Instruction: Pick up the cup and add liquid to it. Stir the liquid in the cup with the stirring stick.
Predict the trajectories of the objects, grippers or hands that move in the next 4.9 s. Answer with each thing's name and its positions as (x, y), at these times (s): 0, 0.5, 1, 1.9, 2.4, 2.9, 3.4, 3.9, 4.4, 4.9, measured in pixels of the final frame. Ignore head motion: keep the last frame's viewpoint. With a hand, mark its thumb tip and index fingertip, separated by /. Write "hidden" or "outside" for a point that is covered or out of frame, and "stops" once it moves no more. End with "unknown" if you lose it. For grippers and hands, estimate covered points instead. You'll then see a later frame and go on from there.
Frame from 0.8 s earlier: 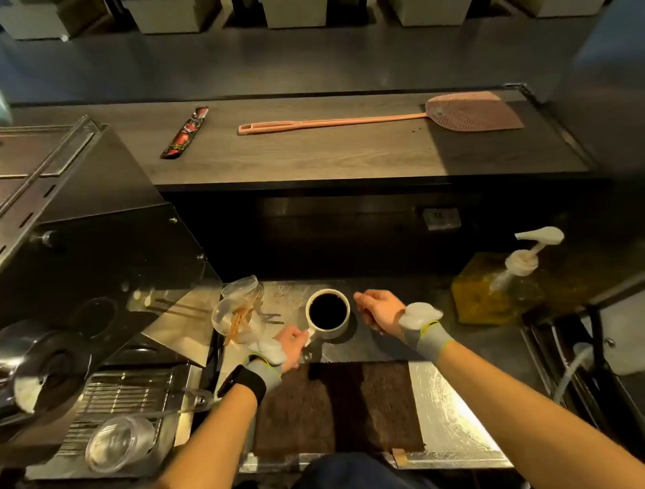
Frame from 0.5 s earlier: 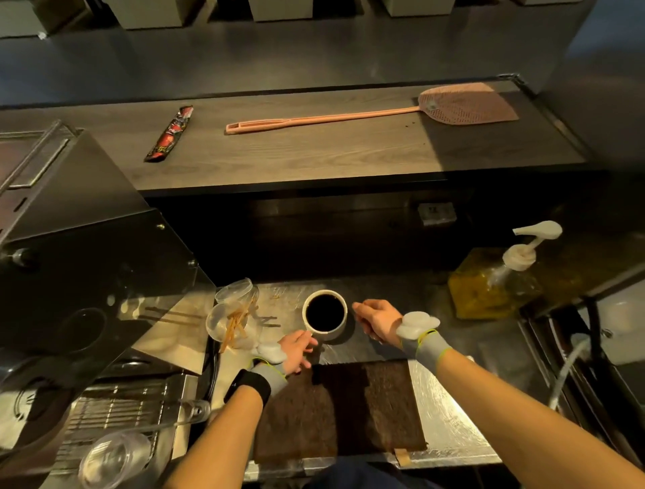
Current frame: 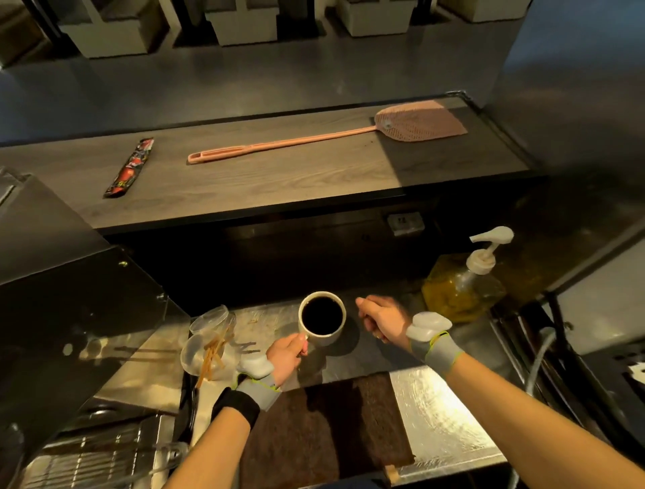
white coffee mug: (321, 318) (430, 277) (469, 257) (467, 259) (434, 269) (333, 320) (282, 351) (280, 358) stops
wooden stirring stick: hidden hidden hidden hidden hidden hidden hidden (219, 344) (228, 326) (283, 349)
left hand: (300, 334)/(304, 352) (397, 282)/(399, 305) (436, 260)/(441, 281) (431, 263)/(438, 285) (404, 276)/(413, 293) (314, 335)/(324, 354) (273, 371)/(282, 381) (276, 373)/(285, 385) (276, 375)/(284, 390) (275, 376)/(282, 394)
right hand: (358, 299)/(363, 317) (494, 234)/(490, 260) (504, 225)/(498, 259) (494, 236)/(495, 268) (476, 244)/(471, 279) (359, 270)/(366, 299) (252, 313)/(263, 319) (232, 336)/(244, 334) (235, 305)/(252, 304) (278, 356)/(303, 353)

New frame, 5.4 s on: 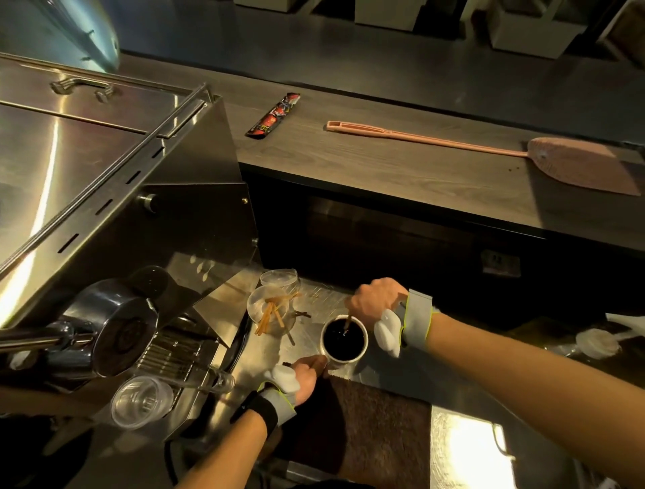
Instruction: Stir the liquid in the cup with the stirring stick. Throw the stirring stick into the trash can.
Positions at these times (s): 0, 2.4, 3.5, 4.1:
white coffee mug: (344, 341) (344, 343) (343, 428) hidden
wooden stirring stick: (347, 324) (350, 327) outside hidden
left hand: (326, 356)/(331, 376) (326, 360)/(320, 366) outside outside
right hand: (365, 320)/(367, 312) (362, 312)/(361, 303) outside outside

